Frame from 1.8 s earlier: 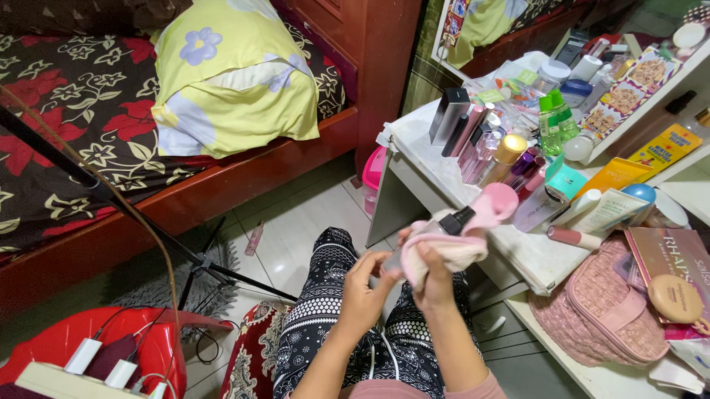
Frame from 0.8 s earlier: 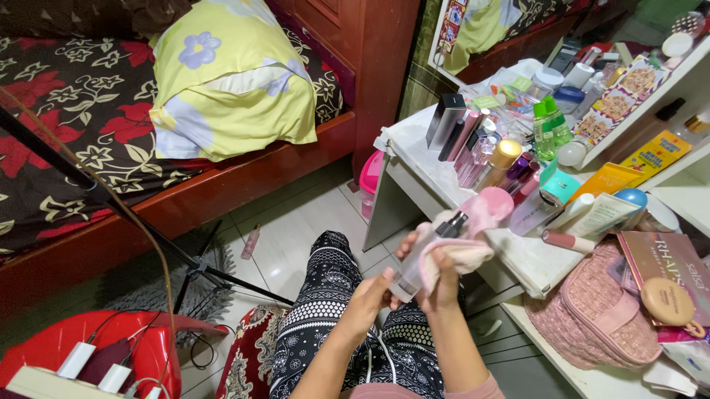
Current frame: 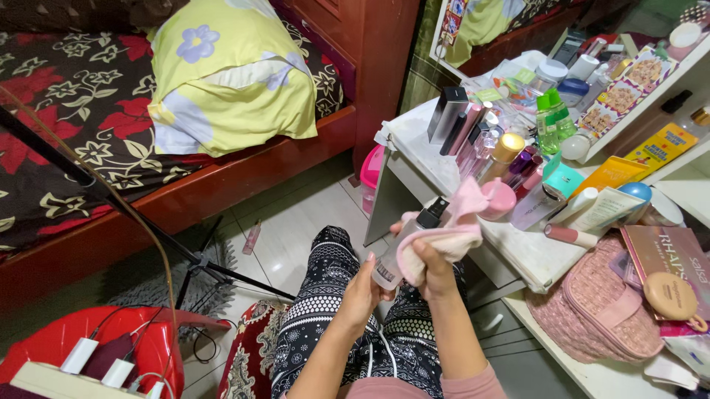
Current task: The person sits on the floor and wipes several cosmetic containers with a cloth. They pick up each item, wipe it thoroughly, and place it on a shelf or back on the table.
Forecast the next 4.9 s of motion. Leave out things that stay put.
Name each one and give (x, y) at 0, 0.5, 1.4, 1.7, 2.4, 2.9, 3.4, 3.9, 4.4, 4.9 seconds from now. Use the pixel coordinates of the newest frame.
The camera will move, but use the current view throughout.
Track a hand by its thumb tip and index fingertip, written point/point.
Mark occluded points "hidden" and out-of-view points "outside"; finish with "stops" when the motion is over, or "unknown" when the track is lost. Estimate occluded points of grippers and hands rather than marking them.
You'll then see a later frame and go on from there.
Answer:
clear spray bottle with black nozzle: (405, 246) (396, 237) (367, 247) (377, 254) (397, 235) (415, 224) outside outside outside outside
pink and white cloth: (447, 232) (431, 233) (398, 254) (414, 244) (433, 239) (393, 207) (632, 277) outside outside outside
left hand: (370, 256)/(395, 272) (361, 257)/(387, 265) (362, 258)/(378, 251) (371, 265)/(391, 269) (394, 280)/(380, 247) (387, 243)/(411, 239) (596, 269)/(612, 223) outside outside outside
right hand: (415, 242)/(397, 225) (394, 249)/(390, 227) (356, 282)/(354, 260) (372, 277)/(371, 238) (413, 241)/(395, 231) (421, 255)/(439, 210) (599, 256)/(618, 230) outside outside outside

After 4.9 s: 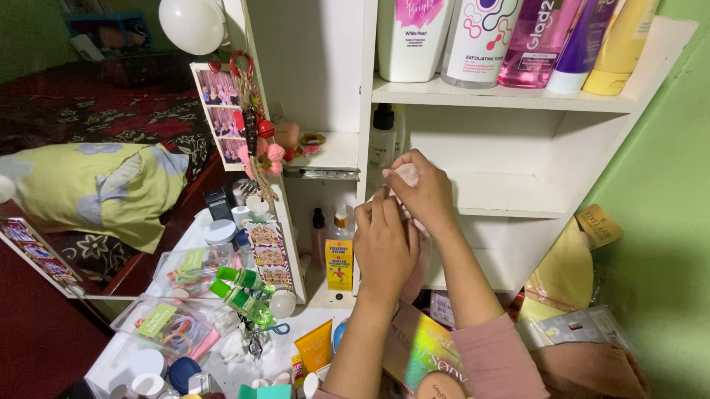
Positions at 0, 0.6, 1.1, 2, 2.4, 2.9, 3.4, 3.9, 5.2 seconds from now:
pink and white cloth: (412, 205) (430, 238) outside outside (350, 280) (352, 290) outside outside outside
orange sunscreen tube with white cap: (315, 347) (315, 347) (315, 347) (315, 347) (315, 347) (334, 340) outside outside outside
left hand: (409, 221)/(394, 198) (411, 300)/(396, 258) outside outside outside outside outside outside outside
right hand: (387, 174)/(398, 171) (440, 211)/(446, 209) outside outside (344, 321)/(334, 304) (350, 325)/(349, 307) outside outside outside

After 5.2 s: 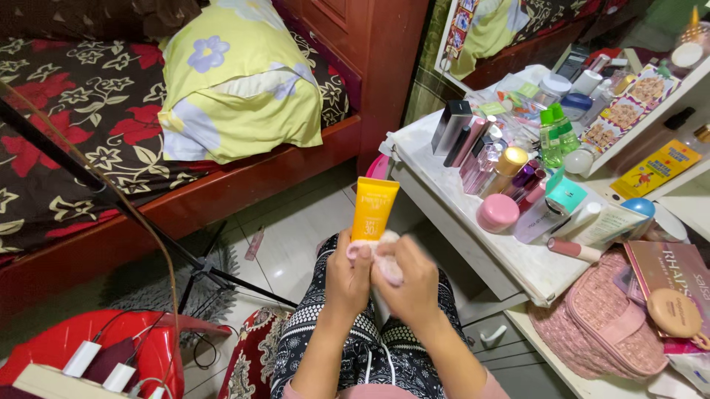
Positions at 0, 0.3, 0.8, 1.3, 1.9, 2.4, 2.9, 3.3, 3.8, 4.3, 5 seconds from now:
pink and white cloth: (380, 256) (399, 221) (377, 228) (359, 239) (382, 225) (391, 213) (387, 253) (429, 249) (384, 228) (386, 237) (406, 236)
orange sunscreen tube with white cap: (373, 211) (379, 219) (373, 212) (367, 209) (378, 217) (376, 229) (367, 210) (374, 219) (363, 209) (374, 256) (387, 252)
left hand: (367, 246)/(367, 233) (382, 249)/(377, 240) (372, 248)/(369, 239) (338, 252)/(360, 237) (364, 250)/(369, 238) (378, 252)/(373, 235) (365, 238)/(365, 227) (368, 238)/(377, 236) (363, 244)/(372, 229) (362, 257)/(377, 246) (379, 256)/(392, 251)
right hand: (371, 263)/(380, 251) (392, 224)/(405, 213) (376, 241)/(380, 221) (358, 258)/(350, 240) (374, 236)/(380, 220) (392, 218)/(392, 206) (376, 263)/(383, 250) (463, 238)/(450, 217) (380, 247)/(387, 223) (366, 254)/(392, 238) (396, 244)/(408, 227)

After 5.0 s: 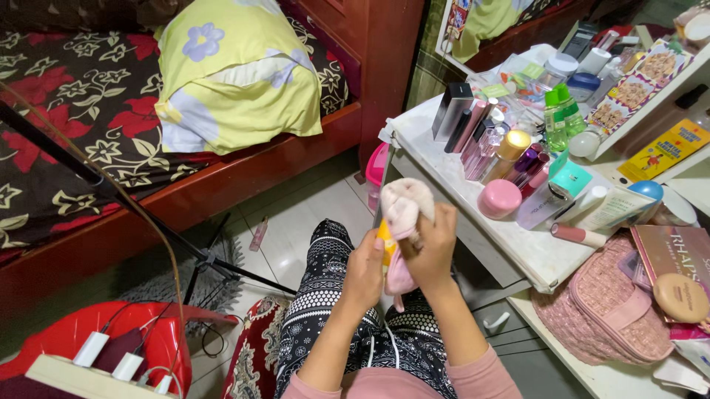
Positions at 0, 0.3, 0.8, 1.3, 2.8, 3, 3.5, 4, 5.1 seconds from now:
pink and white cloth: (405, 219) (379, 237) (383, 237) (481, 200) (403, 243) (399, 241) (391, 237) (430, 243) (383, 251)
orange sunscreen tube with white cap: (386, 235) (386, 202) (390, 205) (381, 219) (351, 208) (337, 209) (332, 211) (356, 216) (341, 208)
left hand: (378, 240)/(392, 235) (363, 238)/(384, 230) (382, 242)/(388, 230) (389, 241)/(391, 238) (395, 252)/(370, 219) (387, 243)/(358, 219) (357, 231)/(351, 222) (399, 246)/(366, 226) (364, 235)/(362, 224)
right hand: (395, 228)/(407, 211) (374, 260)/(382, 235) (380, 264)/(388, 232) (467, 200)/(505, 179) (418, 248)/(412, 236) (409, 245)/(427, 223) (393, 262)/(395, 248) (473, 243)/(471, 236) (372, 291)/(396, 233)

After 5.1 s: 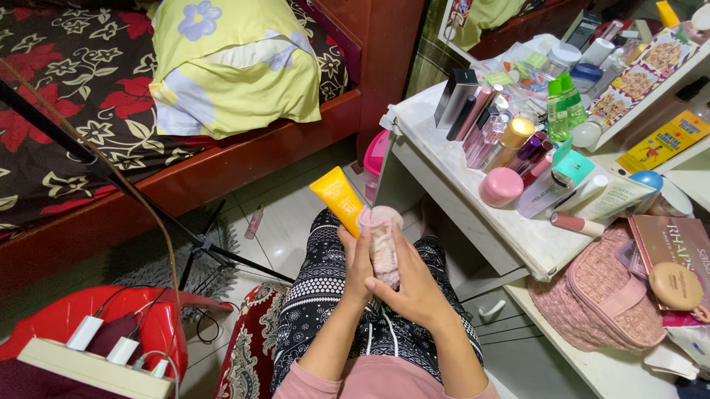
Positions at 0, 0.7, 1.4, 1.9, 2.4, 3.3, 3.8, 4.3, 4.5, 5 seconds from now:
pink and white cloth: (383, 244) (402, 241) (402, 249) (400, 255) (432, 241) (403, 209) (393, 198) (387, 196) (370, 231) (378, 233)
orange sunscreen tube with white cap: (341, 201) (354, 204) (359, 207) (368, 208) (359, 212) (386, 230) (377, 230) (375, 233) (375, 207) (377, 207)
left hand: (364, 228)/(361, 217) (391, 238)/(367, 216) (398, 246)/(376, 211) (396, 255)/(381, 212) (386, 243)/(381, 228) (370, 233)/(392, 240) (357, 236)/(384, 242) (363, 233)/(384, 237) (359, 234)/(373, 219) (357, 234)/(375, 217)
right hand: (371, 283)/(396, 227) (411, 245)/(407, 226) (418, 239)/(414, 227) (411, 260)/(403, 246) (459, 237)/(453, 205) (403, 234)/(403, 217) (397, 225)/(395, 210) (391, 222)/(389, 208) (365, 252)/(369, 243) (372, 253)/(382, 238)

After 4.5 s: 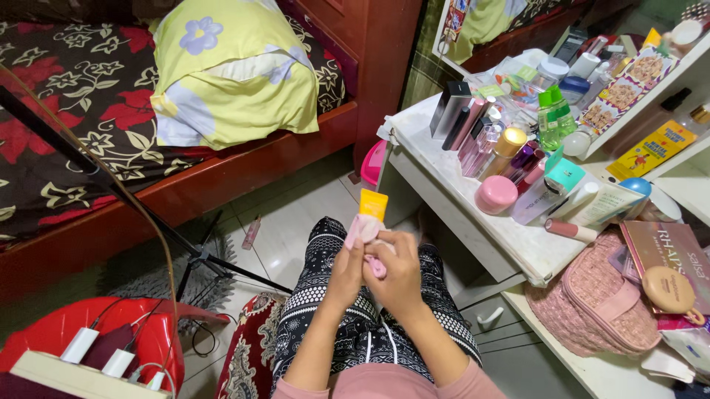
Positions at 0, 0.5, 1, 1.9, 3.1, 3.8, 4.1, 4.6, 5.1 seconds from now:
pink and white cloth: (367, 236) (375, 238) (381, 223) (397, 178) (362, 216) (461, 224) (401, 215) (413, 200) (428, 196)
orange sunscreen tube with white cap: (372, 213) (374, 213) (383, 232) (392, 204) (373, 185) (392, 182) (423, 190) (407, 203) (395, 209)
left hand: (357, 239)/(370, 224) (354, 239)/(372, 223) (371, 237)/(387, 228) (380, 210)/(399, 201) (369, 214)/(379, 204) (394, 216)/(380, 195) (402, 228)/(390, 201) (400, 230)/(388, 203) (390, 233)/(379, 205)
right hand: (362, 257)/(366, 248) (370, 257)/(379, 243) (395, 249)/(383, 225) (403, 199)/(399, 173) (369, 233)/(367, 215) (465, 227)/(470, 211) (406, 234)/(402, 223) (412, 211)/(408, 204) (430, 211)/(430, 197)

